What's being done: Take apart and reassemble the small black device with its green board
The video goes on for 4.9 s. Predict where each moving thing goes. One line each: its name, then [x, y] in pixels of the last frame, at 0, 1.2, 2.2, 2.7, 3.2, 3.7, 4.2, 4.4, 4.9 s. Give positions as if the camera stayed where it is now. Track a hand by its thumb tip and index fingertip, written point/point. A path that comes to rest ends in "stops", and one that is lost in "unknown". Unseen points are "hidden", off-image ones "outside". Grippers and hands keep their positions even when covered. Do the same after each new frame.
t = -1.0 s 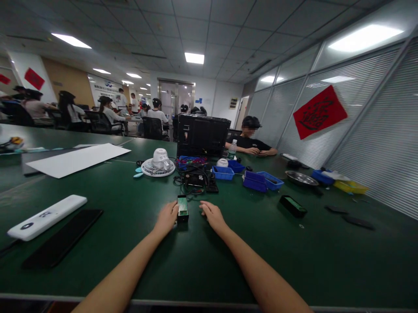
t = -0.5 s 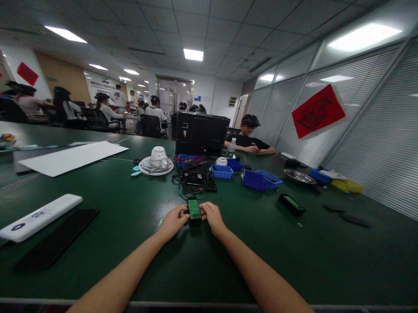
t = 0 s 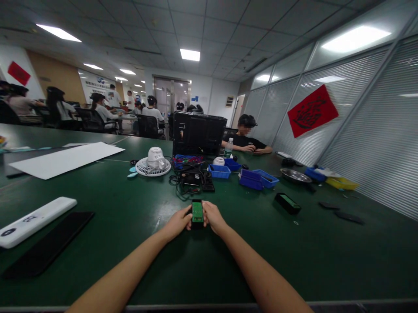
small black plastic case: [197, 215] [235, 204] [248, 205] [248, 201] [254, 192] [233, 192] [228, 199] [225, 199] [229, 207]
green circuit board: [197, 211] hidden hidden hidden [251, 207] stops
left hand: [193, 215]/[194, 205] [199, 219]/[200, 207] [199, 219]/[200, 207] [199, 220]/[200, 208] [199, 219]/[200, 208] [199, 220]/[200, 208] [206, 219]/[207, 211] [213, 216]/[213, 208] [226, 220]/[224, 204]
right hand: [201, 202]/[199, 202] [236, 202]/[238, 204] [250, 200]/[252, 204] [244, 204]/[252, 205] [251, 195]/[258, 196] [231, 197]/[237, 188] [229, 205]/[231, 195] [220, 208]/[225, 200] [239, 192]/[237, 190]

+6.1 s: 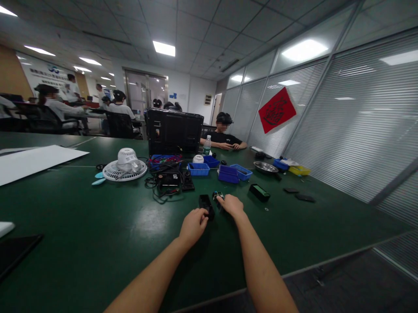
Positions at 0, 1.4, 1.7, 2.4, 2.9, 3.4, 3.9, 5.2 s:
green circuit board: [218, 200] [212, 190] [210, 194] [211, 196] [209, 198] [209, 198] [209, 198] [209, 204]
left hand: [205, 219]/[208, 216] [208, 223]/[212, 211] [202, 216]/[203, 210] [202, 217]/[205, 210] [202, 217]/[205, 209] [202, 217]/[205, 208] [202, 217]/[205, 208] [202, 215]/[202, 205]
right hand: [218, 196]/[224, 202] [213, 190]/[215, 191] [208, 196]/[212, 191] [208, 198]/[212, 193] [207, 200]/[211, 196] [207, 200]/[211, 196] [207, 200]/[212, 194] [215, 197]/[214, 202]

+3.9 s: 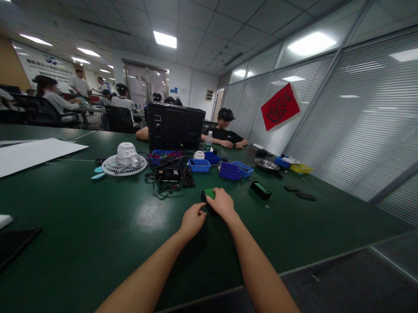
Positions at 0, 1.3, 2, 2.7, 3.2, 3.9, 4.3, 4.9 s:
small black plastic case: [208, 203] [209, 202] [205, 201] [216, 196] [214, 196] [189, 206] [183, 206] [133, 210]
green circuit board: [210, 195] [210, 200] [205, 199] [216, 192] [215, 193] [189, 206] [183, 206] [133, 208]
left hand: [203, 214]/[206, 204] [202, 211]/[203, 201] [195, 211]/[204, 209] [193, 209]/[198, 206] [192, 205]/[194, 199] [196, 209]/[191, 197] [186, 214]/[187, 200] [134, 217]/[129, 196]
right hand: [208, 196]/[213, 191] [216, 194]/[215, 199] [201, 202]/[209, 196] [217, 199]/[222, 197] [213, 200]/[219, 194] [197, 208]/[190, 197] [199, 203]/[196, 199] [199, 202]/[197, 198]

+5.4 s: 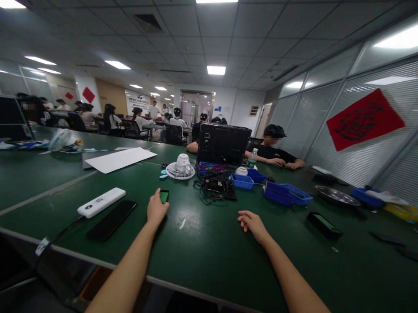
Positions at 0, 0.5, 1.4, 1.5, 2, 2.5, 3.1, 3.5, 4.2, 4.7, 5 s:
small black plastic case: [164, 198] [161, 198] [205, 216] [208, 218] [224, 220] [253, 214] [265, 219] [269, 219] [280, 212] [252, 212] [247, 212]
green circuit board: [164, 197] [161, 197] [205, 214] [209, 215] [226, 219] [256, 213] hidden hidden hidden [283, 223] [283, 223]
left hand: [166, 202]/[159, 189] [165, 204]/[157, 199] [208, 225]/[201, 210] [212, 228]/[204, 211] [217, 238]/[222, 231] [216, 235]/[220, 231] stops
right hand: [242, 218]/[239, 213] [242, 218]/[238, 214] [235, 220]/[230, 218] [229, 219]/[225, 217] [222, 224]/[228, 209] [253, 218]/[260, 211] [266, 214]/[272, 215] [274, 214]/[276, 220] [279, 215]/[290, 217] [260, 219]/[255, 206] [249, 223]/[247, 218]

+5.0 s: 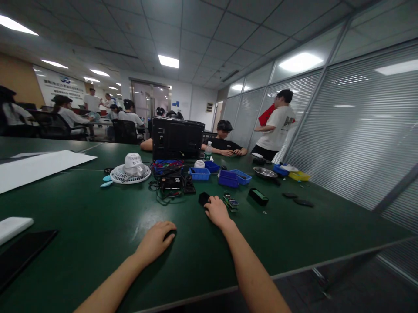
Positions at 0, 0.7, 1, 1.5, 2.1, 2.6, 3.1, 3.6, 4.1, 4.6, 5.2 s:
small black plastic case: [204, 201] [209, 202] [209, 202] [209, 202] [207, 205] [209, 211] stops
green circuit board: [231, 203] [228, 202] [224, 200] [219, 201] [218, 201] [218, 203] [211, 197] [212, 200] [210, 201] stops
left hand: [173, 235]/[178, 231] [173, 235]/[178, 231] [173, 234]/[178, 231] [181, 230]/[184, 226] [213, 215]/[214, 216] [207, 221]/[211, 219] [209, 220]/[211, 216] [209, 220]/[208, 211] [209, 221]/[209, 213] [209, 221]/[209, 213] [208, 220]/[207, 208]
right hand: [206, 211]/[204, 207] [231, 197]/[235, 204] [222, 201]/[227, 202] [219, 202]/[223, 206] [217, 205]/[221, 200] [217, 204]/[222, 205] [215, 194]/[215, 193] [211, 199]/[213, 196] [209, 202]/[211, 198] stops

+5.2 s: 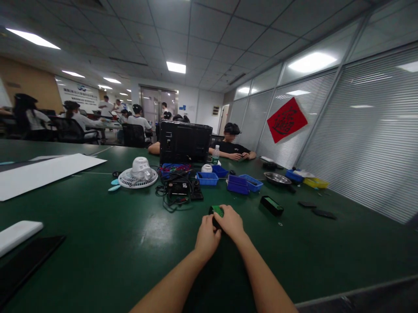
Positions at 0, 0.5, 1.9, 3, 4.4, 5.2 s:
small black plastic case: [215, 217] [216, 217] [217, 217] [200, 222] [125, 212] [126, 213]
green circuit board: [217, 212] [217, 215] [216, 216] [200, 221] [124, 210] [124, 210]
left hand: [217, 231]/[216, 217] [218, 230]/[216, 216] [217, 229]/[217, 217] [201, 232]/[194, 214] [130, 212]/[112, 208] [129, 216]/[114, 209]
right hand: [216, 213]/[219, 208] [221, 212]/[221, 207] [218, 212]/[219, 204] [216, 210]/[216, 212] [212, 214]/[211, 218] [212, 215]/[210, 219]

